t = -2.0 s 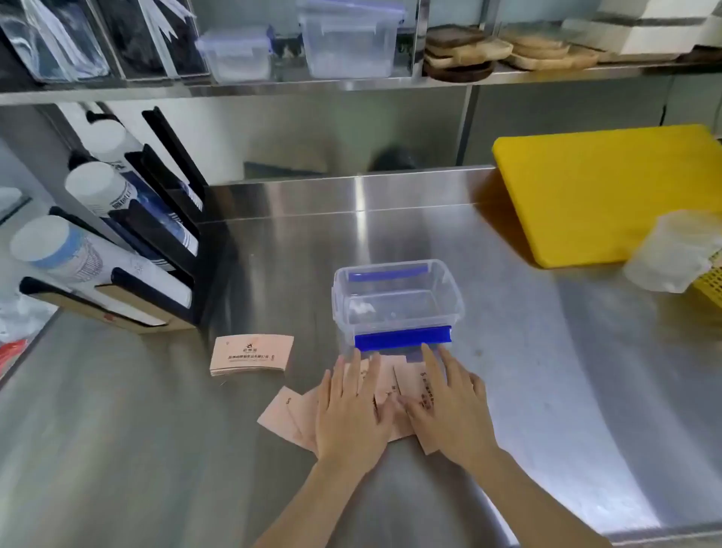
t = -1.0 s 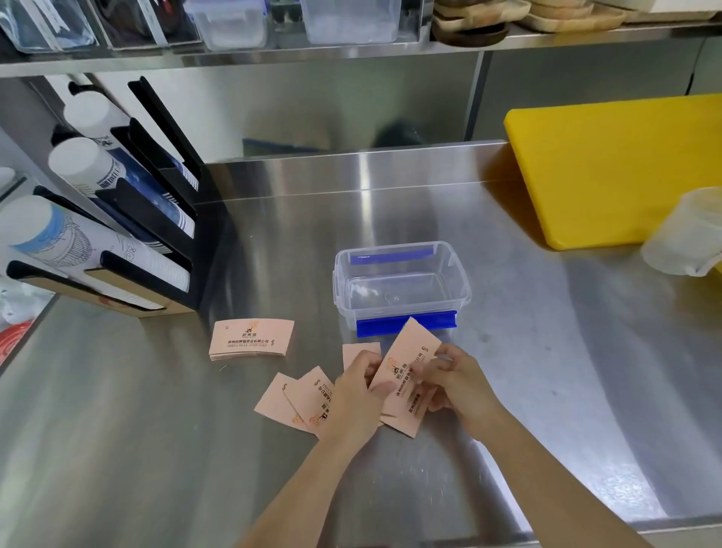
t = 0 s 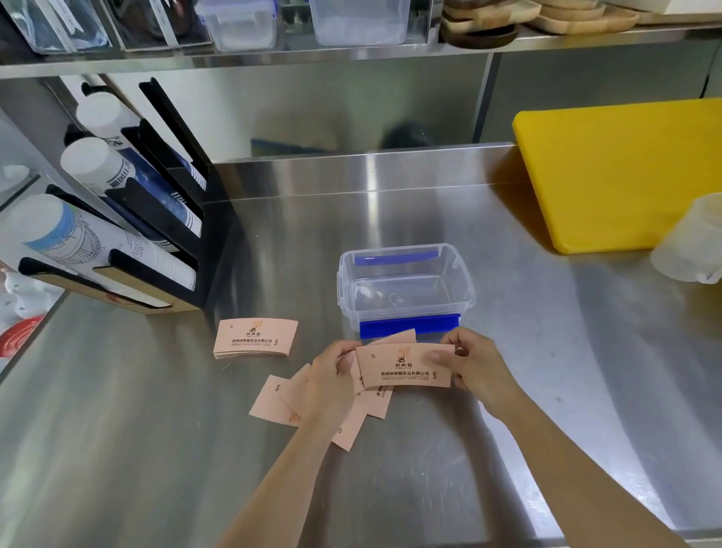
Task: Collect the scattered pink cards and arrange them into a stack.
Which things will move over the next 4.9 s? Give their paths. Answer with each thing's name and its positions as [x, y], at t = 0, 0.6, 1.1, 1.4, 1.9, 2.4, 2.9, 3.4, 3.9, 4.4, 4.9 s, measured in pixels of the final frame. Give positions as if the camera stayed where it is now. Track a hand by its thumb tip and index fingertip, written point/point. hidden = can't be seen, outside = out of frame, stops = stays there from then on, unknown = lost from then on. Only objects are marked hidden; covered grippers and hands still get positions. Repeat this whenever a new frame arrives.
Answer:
pink printed card: [404, 365] [409, 358] [408, 358] [408, 355] [408, 353] [407, 333] [412, 345] hidden hidden hidden hidden
pink printed card: [341, 418] [341, 418] [341, 418] [330, 408] [331, 335] [390, 361] [408, 371] [430, 374] [432, 374] [295, 352] [199, 386]
pink printed card: [274, 401] [274, 401] [274, 401] [274, 401] [274, 401] [274, 401] [274, 401] [274, 401] [274, 401] [274, 401] [224, 419]
left hand: [347, 351]/[366, 344] [366, 345]/[378, 337] [356, 368]/[360, 340] [313, 415]/[324, 372] [332, 367]/[339, 357] [418, 387]/[408, 366] [434, 393]/[425, 376] [384, 328]/[383, 327] [409, 361]/[404, 351] [269, 362]/[268, 343] [184, 404]/[179, 387]
right hand: [429, 354]/[445, 356] [432, 356]/[435, 350] [436, 355]/[438, 351] [433, 354]/[433, 347] [434, 354]/[435, 349] [438, 357]/[438, 356] [445, 369]/[441, 366] [457, 367]/[452, 363] [454, 368]/[452, 366] [387, 351]/[388, 354] [282, 413]/[279, 368]

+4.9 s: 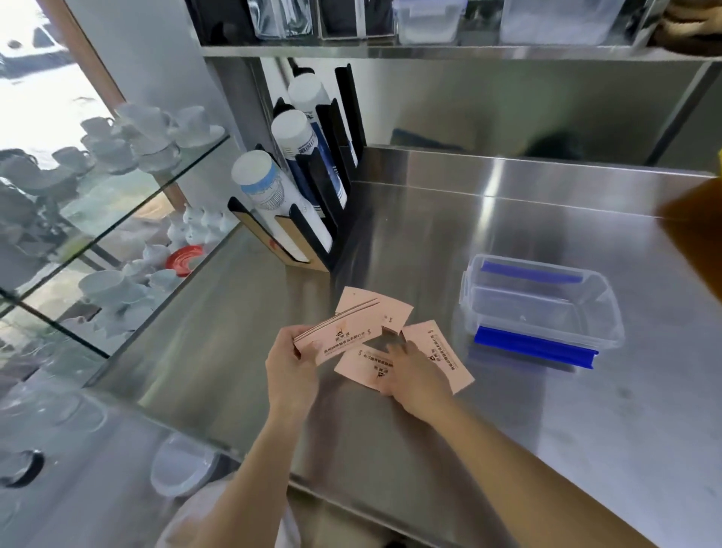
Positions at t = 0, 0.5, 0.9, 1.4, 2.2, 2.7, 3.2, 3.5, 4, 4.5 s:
pink printed card: [342, 333] [357, 334] hidden hidden hidden hidden hidden hidden hidden hidden
pink printed card: [370, 367] [401, 335] [390, 350] [353, 339] [333, 352] hidden hidden hidden hidden hidden
pink printed card: [440, 355] [440, 355] [440, 355] [433, 355] [393, 355] [392, 369] [401, 369] [402, 369] [407, 365] [389, 335]
left hand: [312, 346]/[316, 330] [335, 340]/[337, 328] [355, 358]/[356, 337] [325, 350]/[326, 334] [328, 351]/[328, 336] [349, 369]/[361, 350] [372, 345]/[380, 348] [377, 349]/[384, 347] [375, 370]/[374, 349] [357, 333]/[349, 324]
right hand: [385, 384]/[389, 343] [410, 363]/[408, 354] [388, 379]/[397, 362] [434, 369]/[431, 354] [417, 352]/[432, 348] [416, 372]/[423, 341] [426, 366]/[431, 356] [437, 369]/[432, 361] [446, 371]/[455, 354] [426, 349]/[443, 339]

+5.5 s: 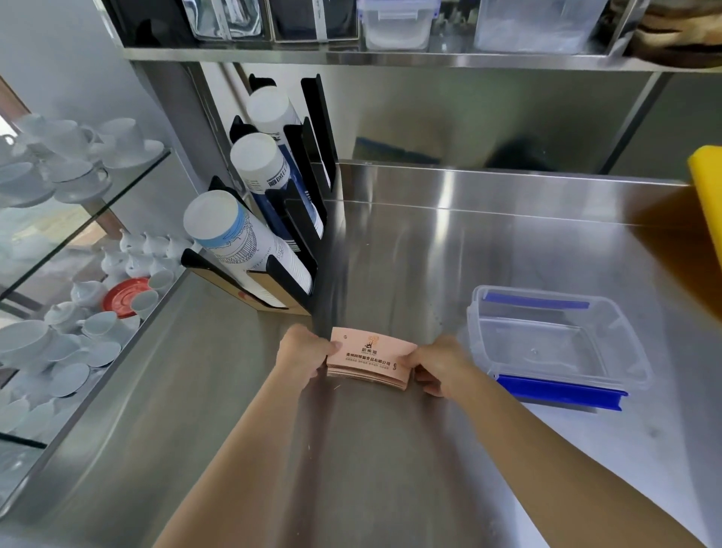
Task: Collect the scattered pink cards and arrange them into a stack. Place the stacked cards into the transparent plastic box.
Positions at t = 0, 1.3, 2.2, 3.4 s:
stack of pink cards: [368, 373] [371, 366] [374, 374] [558, 330]
pink printed card: [371, 351] [371, 388] [375, 397] [559, 313]
left hand: [341, 344]/[323, 346] [345, 394]/[340, 363] [338, 405]/[339, 372] [510, 314]/[500, 310]
right hand: [396, 363]/[409, 354] [393, 388]/[399, 357] [410, 401]/[410, 372] [606, 329]/[628, 327]

